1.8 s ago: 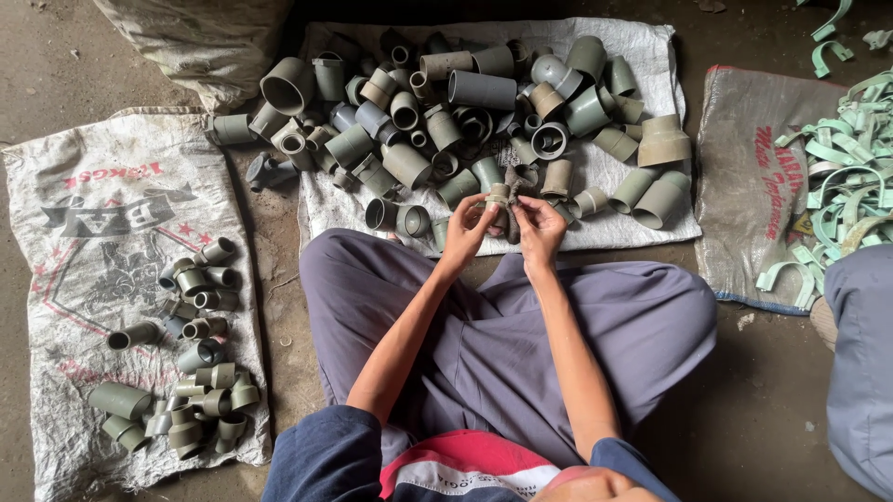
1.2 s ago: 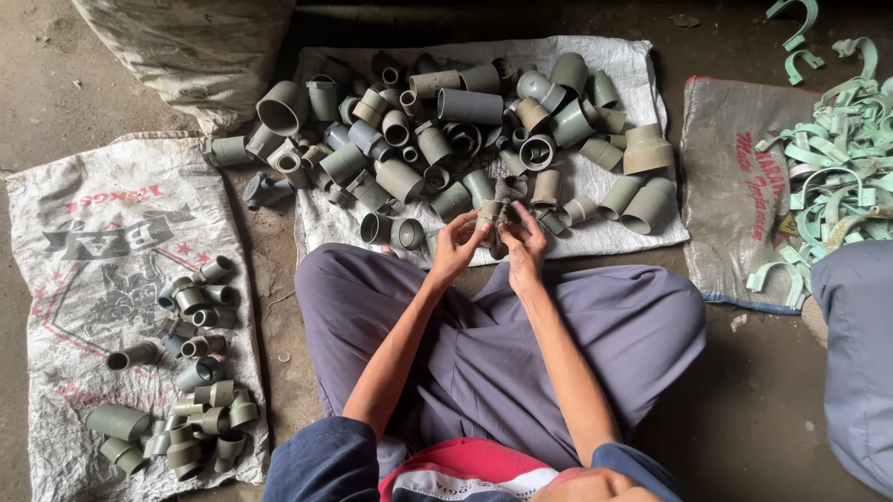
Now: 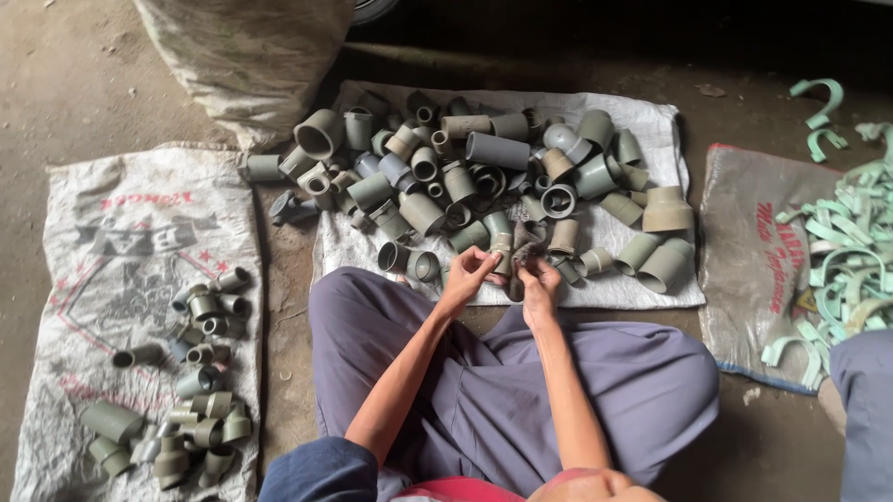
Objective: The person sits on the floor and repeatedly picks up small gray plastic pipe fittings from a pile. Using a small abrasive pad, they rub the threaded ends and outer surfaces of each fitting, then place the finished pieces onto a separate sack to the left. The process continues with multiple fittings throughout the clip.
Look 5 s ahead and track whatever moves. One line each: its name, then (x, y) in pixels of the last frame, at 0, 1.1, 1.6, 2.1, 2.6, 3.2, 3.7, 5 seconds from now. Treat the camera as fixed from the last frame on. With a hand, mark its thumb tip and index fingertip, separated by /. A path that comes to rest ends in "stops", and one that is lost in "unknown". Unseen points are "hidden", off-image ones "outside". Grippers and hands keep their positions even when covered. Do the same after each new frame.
left hand: (500, 255)/(494, 260) (495, 249)/(506, 257) (514, 264)/(494, 238) (503, 257)/(504, 247) (505, 259)/(506, 243) (502, 250)/(508, 242) (511, 252)/(497, 243) (497, 251)/(501, 260)
right hand: (513, 259)/(518, 254) (517, 256)/(522, 249) (519, 256)/(523, 254) (527, 254)/(529, 253) (526, 245)/(530, 245) (523, 245)/(525, 245) (522, 243)/(523, 241) (513, 260)/(513, 247)

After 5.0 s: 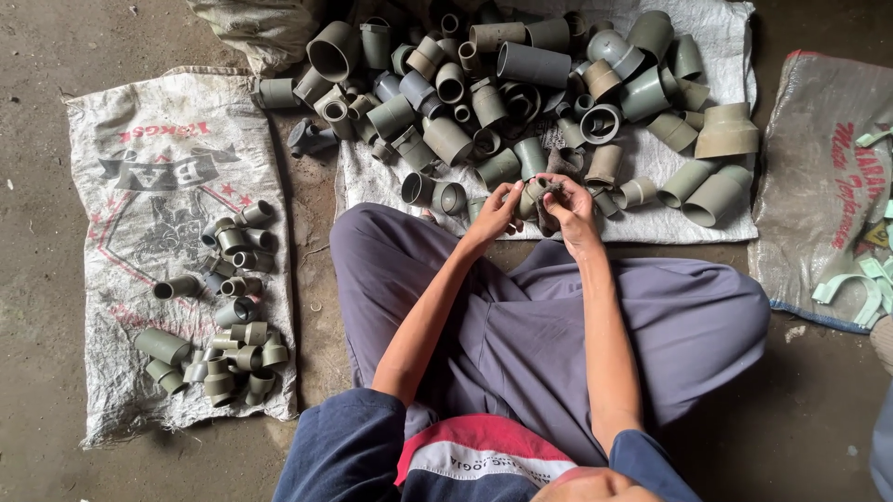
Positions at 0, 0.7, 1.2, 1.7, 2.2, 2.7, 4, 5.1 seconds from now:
small gray threaded pipe fitting: (532, 197) (534, 193) (540, 178) (528, 182) (534, 192) (528, 182) (516, 178) (481, 173)
gray-brown abrasive rag: (551, 199) (558, 198) (556, 193) (547, 199) (558, 196) (551, 191) (557, 196) (529, 201)
left hand: (523, 182)/(527, 192) (542, 203)/(536, 194) (535, 187)/(531, 166) (532, 193)/(528, 169) (534, 199)/(539, 180) (520, 190)/(526, 168) (524, 178)/(538, 169) (500, 166)/(498, 164)
right hand: (540, 191)/(540, 176) (559, 181)/(559, 188) (550, 176)/(557, 171) (539, 184)/(545, 182) (552, 182)/(569, 185) (555, 183)/(564, 183) (551, 183)/(559, 178) (525, 212)/(530, 193)

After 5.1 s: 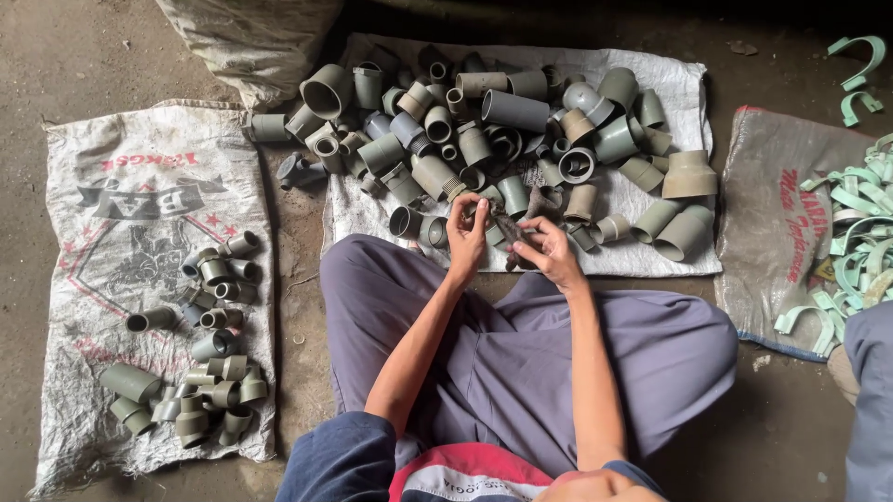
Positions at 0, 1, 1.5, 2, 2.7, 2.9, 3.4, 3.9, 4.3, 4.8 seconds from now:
small gray threaded pipe fitting: (467, 206) (479, 207) (478, 208) (489, 210) (481, 211) (490, 217) (494, 220) (495, 214) (501, 212) (512, 218)
gray-brown abrasive rag: (513, 234) (531, 219) (523, 232) (521, 233) (532, 220) (523, 218) (523, 225) (526, 229) (528, 231) (533, 229)
left hand: (486, 201)/(484, 198) (485, 197)/(499, 205) (494, 198)/(493, 198) (498, 196)/(510, 205) (467, 200)/(476, 192) (483, 205)/(492, 195) (488, 205)/(498, 197) (506, 215)/(497, 196) (486, 198)/(500, 191) (501, 207)/(516, 195)
right hand: (509, 244)/(514, 226) (537, 227)/(541, 215) (518, 237)/(519, 225) (516, 242)/(519, 229) (524, 220)/(530, 204) (524, 220)/(526, 203) (522, 226)/(521, 210) (517, 238)/(541, 238) (512, 238)/(514, 218) (522, 219)/(525, 211)

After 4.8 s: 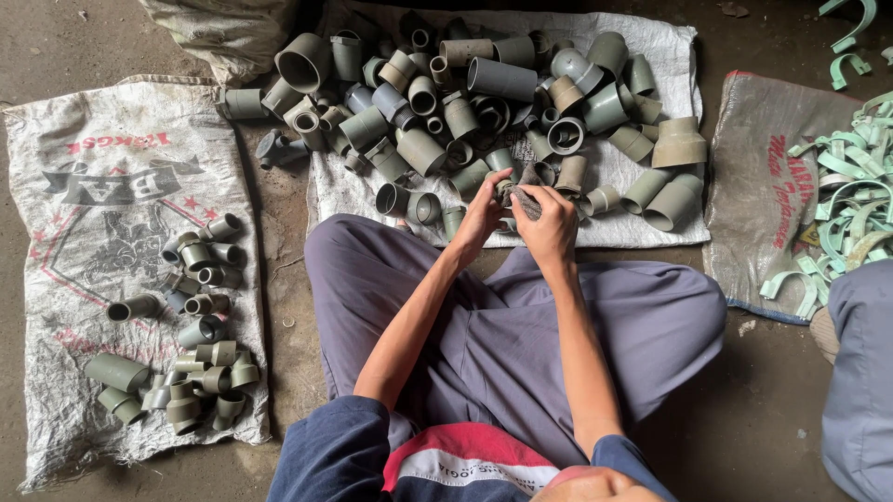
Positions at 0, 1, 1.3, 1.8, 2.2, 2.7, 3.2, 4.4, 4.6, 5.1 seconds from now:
small gray threaded pipe fitting: (504, 194) (504, 193) (501, 194) (502, 193) (500, 192) (501, 191) (505, 194) (519, 210) (517, 212) (513, 202)
gray-brown abrasive rag: (526, 205) (532, 206) (530, 207) (530, 205) (529, 207) (529, 208) (530, 206) (535, 223) (532, 222) (530, 214)
left hand: (492, 183)/(508, 170) (507, 196)/(524, 182) (497, 192)/(508, 176) (503, 197)/(514, 182) (512, 200)/(522, 181) (513, 199)/(489, 168) (517, 204)/(492, 167) (506, 208)/(501, 203) (495, 215)/(491, 210) (490, 204)/(492, 199)
right hand: (514, 194)/(517, 186) (524, 201)/(536, 198) (515, 212)/(519, 192) (514, 202)/(516, 196) (515, 206)/(519, 197) (525, 203)/(535, 196) (524, 204)/(540, 204) (517, 226)/(524, 197) (516, 226)/(523, 198) (508, 215)/(516, 190)

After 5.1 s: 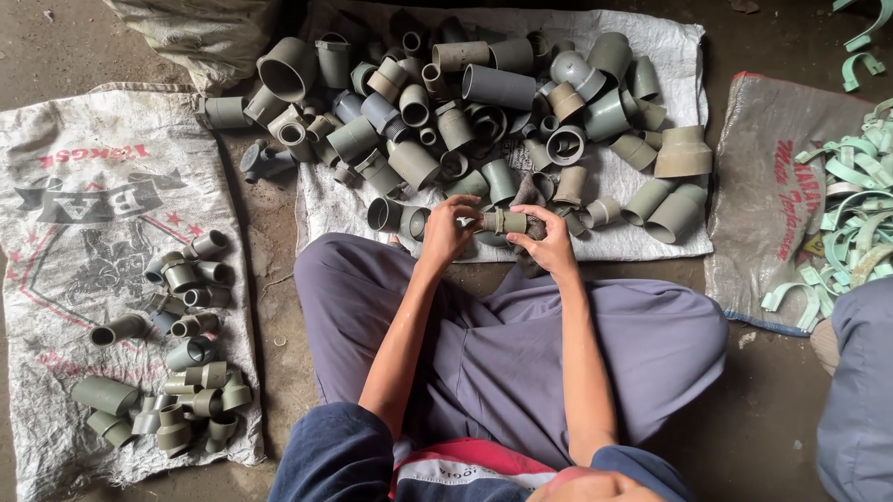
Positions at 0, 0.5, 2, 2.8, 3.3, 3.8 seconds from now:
small gray threaded pipe fitting: (507, 222) (509, 217) (555, 219) (659, 203) (306, 269) (185, 342)
gray-brown abrasive rag: (525, 231) (525, 229) (501, 213) (391, 245) stops
left hand: (482, 222)/(484, 216) (469, 204)/(469, 208) (467, 218)/(453, 223) (448, 202)/(453, 147) (324, 276)/(315, 277) (161, 354)/(188, 330)
right hand: (501, 236)/(509, 208) (504, 231)/(512, 205) (531, 226)/(536, 198) (631, 212)/(645, 182) (450, 259)/(440, 249) (473, 248)/(475, 244)

